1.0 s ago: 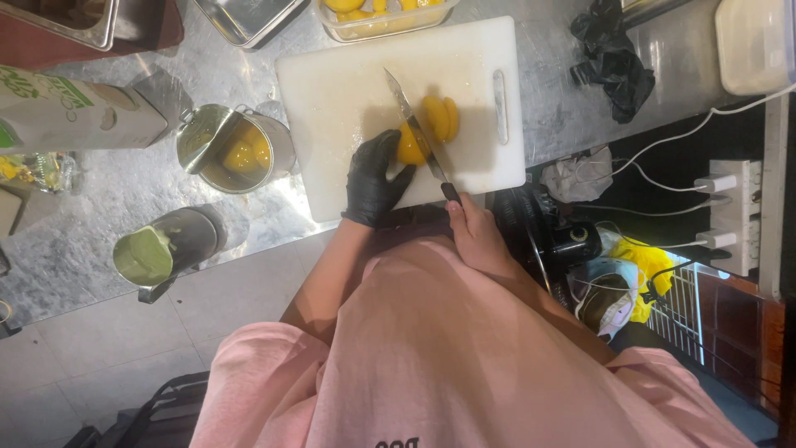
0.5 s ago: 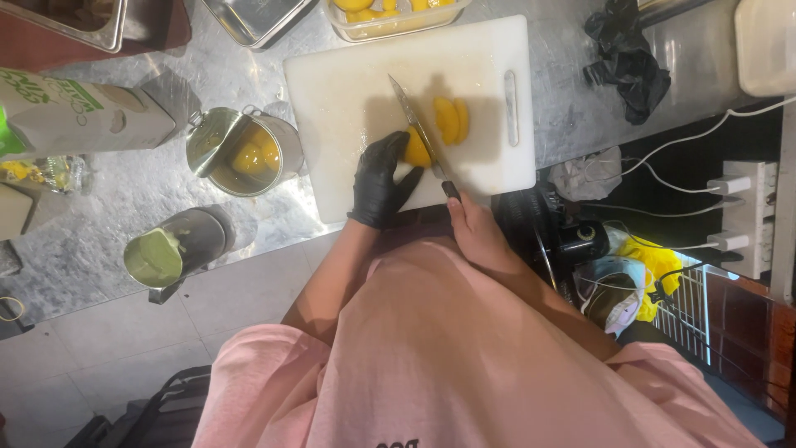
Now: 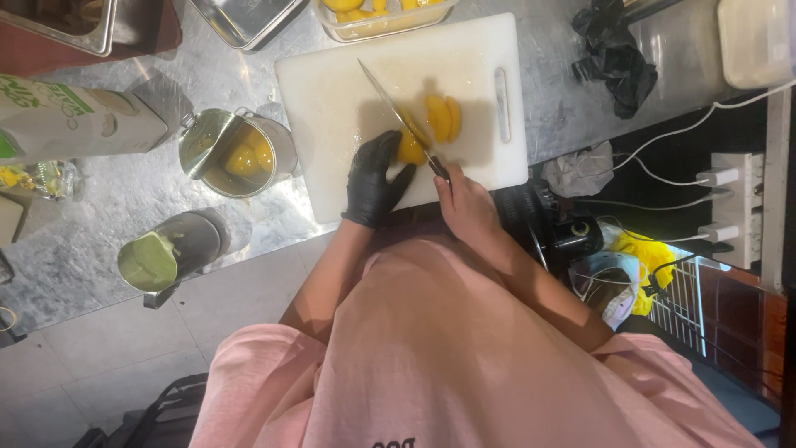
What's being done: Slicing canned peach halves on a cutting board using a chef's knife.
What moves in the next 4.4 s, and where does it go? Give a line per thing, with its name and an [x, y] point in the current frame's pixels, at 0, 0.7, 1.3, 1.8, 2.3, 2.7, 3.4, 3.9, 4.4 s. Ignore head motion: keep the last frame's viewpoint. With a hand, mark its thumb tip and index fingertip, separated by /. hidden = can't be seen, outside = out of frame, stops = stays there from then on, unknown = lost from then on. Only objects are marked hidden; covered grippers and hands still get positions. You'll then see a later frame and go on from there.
chef's knife with black handle: [407, 123] [423, 124] [422, 125] [420, 124] [416, 128] [411, 129] [410, 126] [403, 97] [395, 96]
yellow peach half: [410, 148] [413, 146] [411, 146] [409, 144] [409, 143] [407, 143] [398, 118] [394, 97] [384, 118]
left hand: [411, 167]/[399, 135] [411, 166]/[399, 140] [410, 168]/[399, 143] [407, 168]/[399, 145] [407, 166]/[399, 142] [402, 163]/[397, 140] [396, 137]/[382, 109] [400, 108]/[388, 91] [393, 127]/[385, 118]
right hand: [441, 178]/[447, 175] [453, 196]/[447, 200] [449, 195]/[443, 207] [447, 194]/[441, 206] [445, 198]/[442, 205] [441, 193]/[441, 194] [442, 184]/[445, 183] [434, 155]/[435, 170] [426, 153]/[427, 154]

